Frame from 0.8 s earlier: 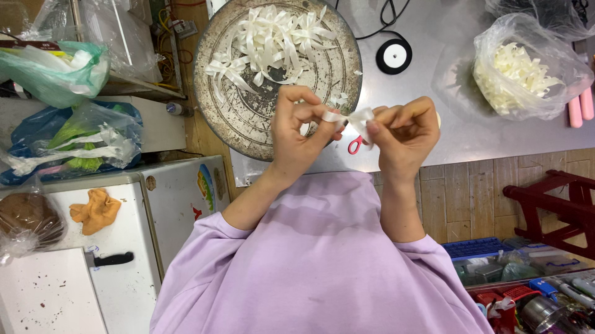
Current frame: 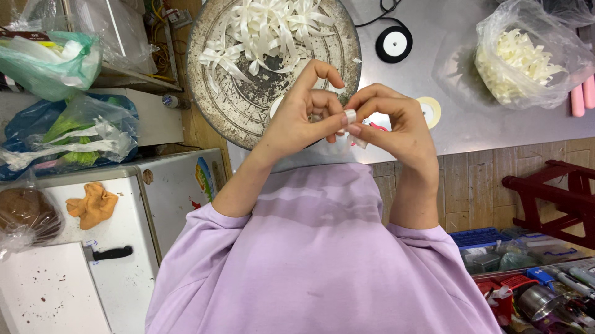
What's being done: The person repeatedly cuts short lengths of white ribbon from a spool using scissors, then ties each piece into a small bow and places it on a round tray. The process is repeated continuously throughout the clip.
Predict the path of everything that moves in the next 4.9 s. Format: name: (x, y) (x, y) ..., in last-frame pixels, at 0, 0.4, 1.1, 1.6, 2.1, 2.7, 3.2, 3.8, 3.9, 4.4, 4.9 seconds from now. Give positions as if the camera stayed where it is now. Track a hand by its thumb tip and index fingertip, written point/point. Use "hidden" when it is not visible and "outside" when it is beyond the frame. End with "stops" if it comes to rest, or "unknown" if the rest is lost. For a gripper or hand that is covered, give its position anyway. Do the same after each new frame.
white ribbon bow: (351, 122) (352, 106) (354, 102) (353, 106) (356, 111) (357, 119) (368, 92) (337, 67) (346, 66) (319, 54) (328, 53)
red-handled scissors: (374, 127) (374, 127) (374, 127) (374, 127) (374, 127) (374, 127) (374, 127) (366, 122) (369, 120) (371, 125) (368, 139)
left hand: (346, 118)/(337, 86) (355, 122)/(331, 78) (332, 103)/(325, 67) (335, 103)/(329, 88) (335, 107)/(321, 90) (344, 120)/(334, 81) (357, 125)/(347, 93) (334, 102)/(331, 90) (336, 100)/(340, 87) (327, 104)/(326, 75) (332, 112)/(335, 73)
right hand: (354, 130)/(357, 127) (356, 106)/(362, 104) (364, 105)/(369, 84) (371, 98)/(385, 83) (371, 103)/(393, 93) (359, 124)/(362, 118) (374, 89)/(374, 89) (358, 143)/(384, 127) (363, 139)/(384, 124) (371, 137)/(379, 124) (375, 170)/(367, 134)

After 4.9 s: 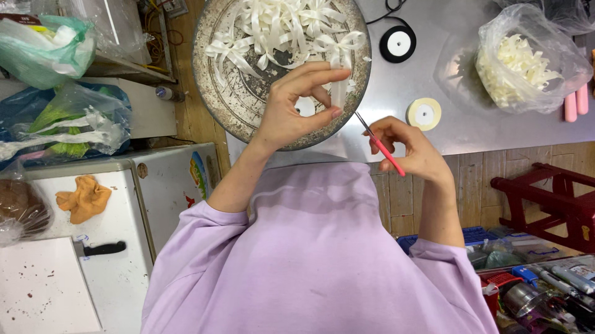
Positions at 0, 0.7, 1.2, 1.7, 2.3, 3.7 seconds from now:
white ribbon bow: (338, 51) (349, 63) (354, 61) (335, 54) (342, 40) hidden
red-handled scissors: (376, 140) (360, 139) (363, 136) (394, 118) (378, 117) (362, 126)
white ribbon spool: (303, 107) (303, 107) (303, 107) (303, 107) (303, 107) (279, 109)
left hand: (338, 110)/(344, 72) (335, 121)/(348, 83) (341, 118)/(355, 79) (313, 93)/(306, 67) (335, 55)/(321, 38) (298, 107)/(284, 79)
right hand: (377, 171)/(369, 134) (357, 165)/(356, 137) (361, 162)/(359, 134) (382, 132)/(394, 118) (370, 134)/(385, 119) (347, 90)/(352, 91)

